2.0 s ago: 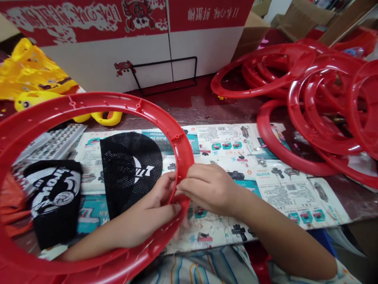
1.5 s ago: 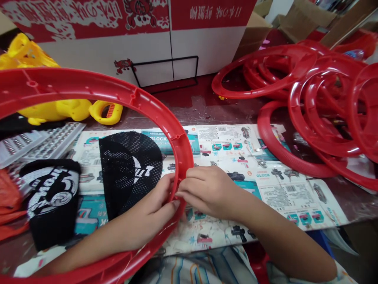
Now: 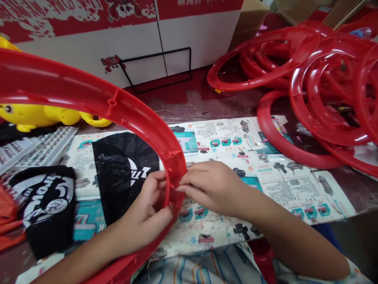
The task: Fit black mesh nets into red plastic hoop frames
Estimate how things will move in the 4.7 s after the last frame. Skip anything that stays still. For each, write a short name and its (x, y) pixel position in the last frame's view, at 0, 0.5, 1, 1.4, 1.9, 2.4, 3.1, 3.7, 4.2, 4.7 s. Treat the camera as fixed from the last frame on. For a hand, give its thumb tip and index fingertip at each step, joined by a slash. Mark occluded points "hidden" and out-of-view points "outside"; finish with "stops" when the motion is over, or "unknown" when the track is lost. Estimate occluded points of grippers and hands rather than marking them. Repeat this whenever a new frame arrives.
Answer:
red plastic hoop frame: (112, 103) (114, 93) (115, 100) (120, 115) (119, 114) (117, 111) (110, 121) (114, 121) (113, 125) (115, 126)
left hand: (179, 197)/(176, 177) (179, 206)/(175, 164) (177, 211)/(179, 180) (179, 194)/(179, 180) (177, 201)/(172, 166) (181, 208)/(184, 176) (176, 214)/(184, 177) (178, 200)/(186, 179) (181, 204)/(182, 173) (180, 210)/(186, 175)

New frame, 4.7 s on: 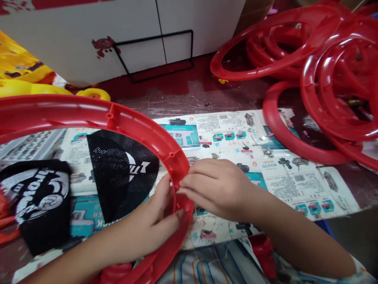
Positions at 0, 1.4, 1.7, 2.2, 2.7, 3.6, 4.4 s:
red plastic hoop frame: (110, 117) (124, 123) (126, 128) (116, 133) (108, 131) (113, 135) (110, 134)
left hand: (182, 207)/(189, 171) (185, 196)/(194, 185) (186, 199)/(186, 173) (180, 205)/(181, 183) (179, 213)/(186, 175) (183, 197)/(179, 175) (181, 207)/(185, 183)
right hand: (184, 185)/(186, 187) (185, 185)/(184, 195) (179, 187)/(179, 195) (177, 193)/(183, 197) (186, 185)/(188, 195) (184, 189)/(186, 190) (194, 195)/(194, 204)

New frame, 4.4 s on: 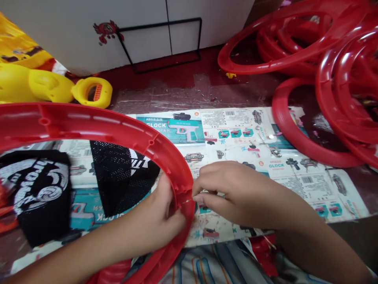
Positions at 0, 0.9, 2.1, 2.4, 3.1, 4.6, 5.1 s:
red plastic hoop frame: (112, 127) (118, 131) (118, 125) (121, 129) (119, 132) (114, 126) (118, 128)
left hand: (184, 206)/(189, 181) (187, 221)/(194, 192) (188, 212)/(196, 186) (191, 218)/(197, 185) (187, 206)/(190, 186) (187, 217)/(196, 193) (197, 206)/(204, 183)
right hand: (199, 194)/(199, 203) (187, 185)/(186, 193) (195, 180)/(198, 190) (191, 182)/(192, 186) (195, 185)/(197, 192) stops

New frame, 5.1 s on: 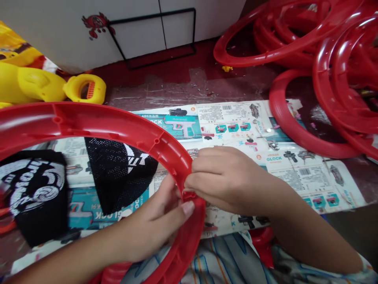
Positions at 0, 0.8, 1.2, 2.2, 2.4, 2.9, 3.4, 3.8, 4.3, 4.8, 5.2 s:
red plastic hoop frame: (109, 123) (114, 124) (115, 125) (118, 127) (120, 127) (119, 127) (121, 129) (124, 131) (121, 132) stops
left hand: (194, 200)/(202, 177) (199, 200)/(202, 180) (193, 219)/(202, 188) (189, 224)/(201, 187) (191, 225)/(203, 188) (190, 226)/(202, 189) (192, 228)/(206, 190) (192, 226)/(203, 187) (190, 221)/(196, 188) (192, 192)/(187, 171) (186, 193)/(185, 173)
right hand: (190, 180)/(194, 186) (190, 178)/(190, 186) (190, 181)/(188, 186) (193, 188)/(199, 197) (193, 185)/(195, 193) (194, 182)/(204, 196) (196, 188)/(201, 199) (195, 190)/(198, 201) (186, 183)/(193, 188) (186, 184)/(191, 191) (187, 177)/(190, 185)

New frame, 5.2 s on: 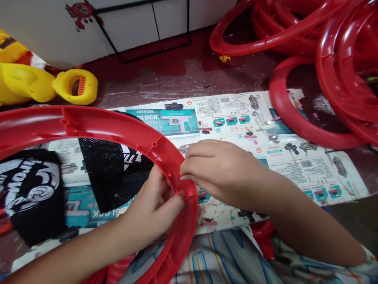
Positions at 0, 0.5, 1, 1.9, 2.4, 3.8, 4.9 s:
red plastic hoop frame: (109, 125) (113, 127) (106, 127) (113, 125) (118, 126) (106, 127) (103, 119)
left hand: (185, 188)/(183, 168) (188, 197)/(191, 179) (184, 178)/(179, 162) (188, 215)/(197, 184) (192, 188)/(197, 178) (196, 215)/(203, 184) (191, 205)/(197, 183)
right hand: (184, 171)/(188, 180) (181, 168)/(182, 174) (182, 167)/(186, 175) (186, 175)/(186, 181) (183, 176)/(192, 181) (188, 174)/(192, 182) (197, 182)/(200, 193)

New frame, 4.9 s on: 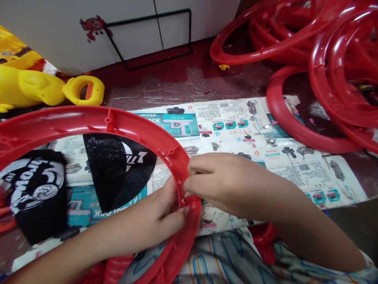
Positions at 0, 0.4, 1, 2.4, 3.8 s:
red plastic hoop frame: (109, 121) (113, 121) (109, 121) (119, 126) (115, 125)
left hand: (190, 206)/(197, 185) (190, 217)/(197, 197) (189, 189)/(184, 156) (198, 213)/(202, 183) (201, 218)/(199, 179)
right hand: (196, 183)/(199, 194) (188, 173)/(192, 185) (188, 167)/(195, 177) (192, 180)/(195, 187) (190, 178)/(213, 188)

